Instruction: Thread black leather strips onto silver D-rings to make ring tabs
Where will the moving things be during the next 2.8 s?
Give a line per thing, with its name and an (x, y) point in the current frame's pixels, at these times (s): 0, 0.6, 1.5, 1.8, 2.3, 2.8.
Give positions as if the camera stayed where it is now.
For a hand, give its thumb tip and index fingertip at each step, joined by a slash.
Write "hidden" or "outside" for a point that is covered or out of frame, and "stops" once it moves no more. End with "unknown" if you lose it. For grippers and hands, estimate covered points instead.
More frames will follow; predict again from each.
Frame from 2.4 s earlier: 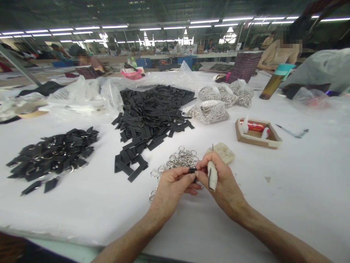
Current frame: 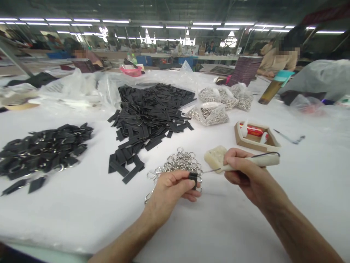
awl with white wrapped handle: (252, 162) (244, 164) (254, 161) (248, 164) (249, 151) (249, 164)
folded black leather tab with D-ring: (193, 180) (197, 183) (195, 187) (191, 184) (186, 178) (183, 176)
left hand: (197, 181)/(201, 183) (199, 185)/(205, 187) (198, 187)/(201, 193) (195, 183)/(195, 189) (190, 177)/(191, 177) (188, 176)/(188, 177)
right hand: (227, 158)/(231, 167) (219, 165)/(225, 173) (230, 160)/(233, 165) (225, 163)/(228, 159) (235, 151)/(232, 145) (225, 160)/(224, 155)

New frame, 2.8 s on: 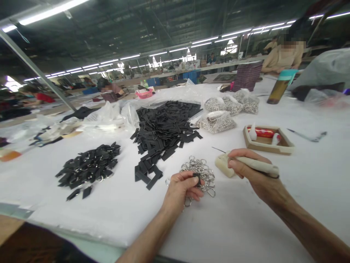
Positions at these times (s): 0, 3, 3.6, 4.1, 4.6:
awl with white wrapped handle: (252, 164) (222, 197) (222, 197) (222, 192) (218, 198)
black leather strip: hidden (155, 174) (161, 181) (177, 169) (186, 164)
left hand: (200, 178)/(200, 180) (154, 184)/(159, 181) (163, 178)/(163, 180) (179, 167)/(177, 166) (188, 164)/(186, 163)
right hand: (230, 162)/(229, 158) (213, 196)/(208, 191) (208, 195)/(205, 192) (207, 188)/(206, 190) (214, 197)/(212, 201)

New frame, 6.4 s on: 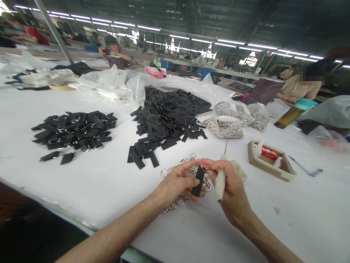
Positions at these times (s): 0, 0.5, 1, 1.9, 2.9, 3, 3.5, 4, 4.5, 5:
awl with white wrapped handle: (221, 180) (219, 180) (223, 182) (213, 193) (220, 177) (219, 177) (219, 178) (219, 175) stops
black leather strip: (199, 181) (200, 185) (197, 178) (193, 174) (199, 168) (199, 168) (199, 170) stops
silver D-ring: (204, 172) (205, 171) (198, 172) (194, 176) (200, 166) (200, 166) hidden hidden hidden hidden
left hand: (202, 182)/(204, 163) (204, 187)/(205, 163) (201, 178)/(203, 169) (196, 171)/(191, 171) (204, 174)/(206, 176) (204, 174)/(205, 177) (203, 176)/(205, 182) (207, 177)/(210, 175) (205, 176)/(206, 178) (206, 176)/(206, 178)
right hand: (211, 173)/(210, 170) (208, 174)/(206, 168) (211, 176)/(212, 175) (202, 184)/(199, 186) (207, 173)/(210, 170) (207, 173)/(210, 170) (207, 174)/(209, 170) stops

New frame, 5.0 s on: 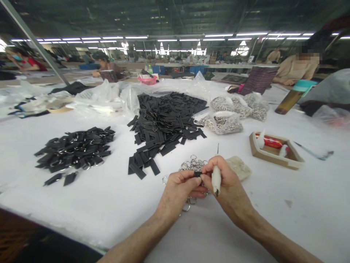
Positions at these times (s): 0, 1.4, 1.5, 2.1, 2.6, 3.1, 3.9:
awl with white wrapped handle: (217, 178) (271, 152) (277, 152) (258, 155) (279, 156) (255, 165) (247, 164)
black leather strip: (197, 175) (190, 174) (196, 174) (198, 174) (199, 178) (203, 179) (207, 186)
left hand: (205, 179)/(206, 180) (200, 174)/(200, 178) (201, 174)/(200, 177) (204, 176)/(202, 177) (204, 178)/(207, 183) (209, 183)/(212, 186) (211, 187)/(214, 197)
right hand: (204, 176)/(207, 173) (249, 154)/(252, 161) (251, 154)/(254, 160) (244, 159)/(248, 164) (251, 151)/(257, 162) (226, 164)/(234, 175) (226, 161)/(235, 173)

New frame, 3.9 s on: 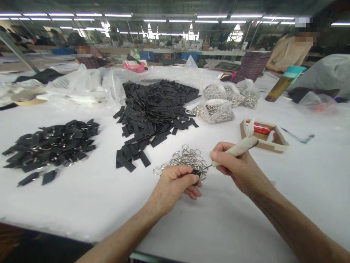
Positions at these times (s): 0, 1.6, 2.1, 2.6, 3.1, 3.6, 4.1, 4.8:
awl with white wrapped handle: (235, 150) hidden hidden (222, 206) (214, 207) (173, 231) (195, 190) (209, 163)
black leather strip: (196, 175) (179, 160) (150, 150) (52, 150) hidden hidden hidden hidden
black leather strip: hidden hidden hidden hidden hidden (136, 155) (166, 161) (186, 175)
silver D-ring: hidden hidden hidden hidden hidden hidden (180, 175) (194, 166)
left hand: (200, 176)/(203, 185) (174, 166)/(179, 158) (152, 152)/(157, 153) (75, 146)/(72, 142) (152, 162)/(146, 162) (141, 167)/(149, 164) (168, 164)/(170, 159) (189, 177)/(194, 181)

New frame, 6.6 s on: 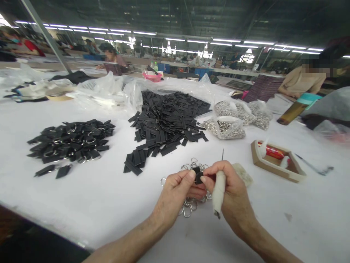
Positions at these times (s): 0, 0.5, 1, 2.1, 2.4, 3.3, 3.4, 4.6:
awl with white wrapped handle: (219, 190) (219, 187) (219, 187) (217, 186) (217, 186) (286, 175) (290, 176) (297, 172)
black leather strip: (197, 175) (199, 175) (199, 176) (197, 174) (198, 176) (195, 179) (197, 179) (205, 179)
left hand: (198, 172)/(203, 183) (205, 181)/(206, 187) (203, 182)/(206, 188) (202, 180)/(204, 182) (204, 180)/(205, 183) (200, 177)/(202, 184) (201, 178)/(201, 184) (212, 179)/(212, 184)
right hand: (205, 177)/(208, 176) (206, 176)/(212, 177) (204, 177)/(209, 176) (203, 175)/(208, 175) (203, 176)/(208, 175) (258, 162)/(244, 164) (259, 162)/(248, 166) (264, 164)/(268, 177)

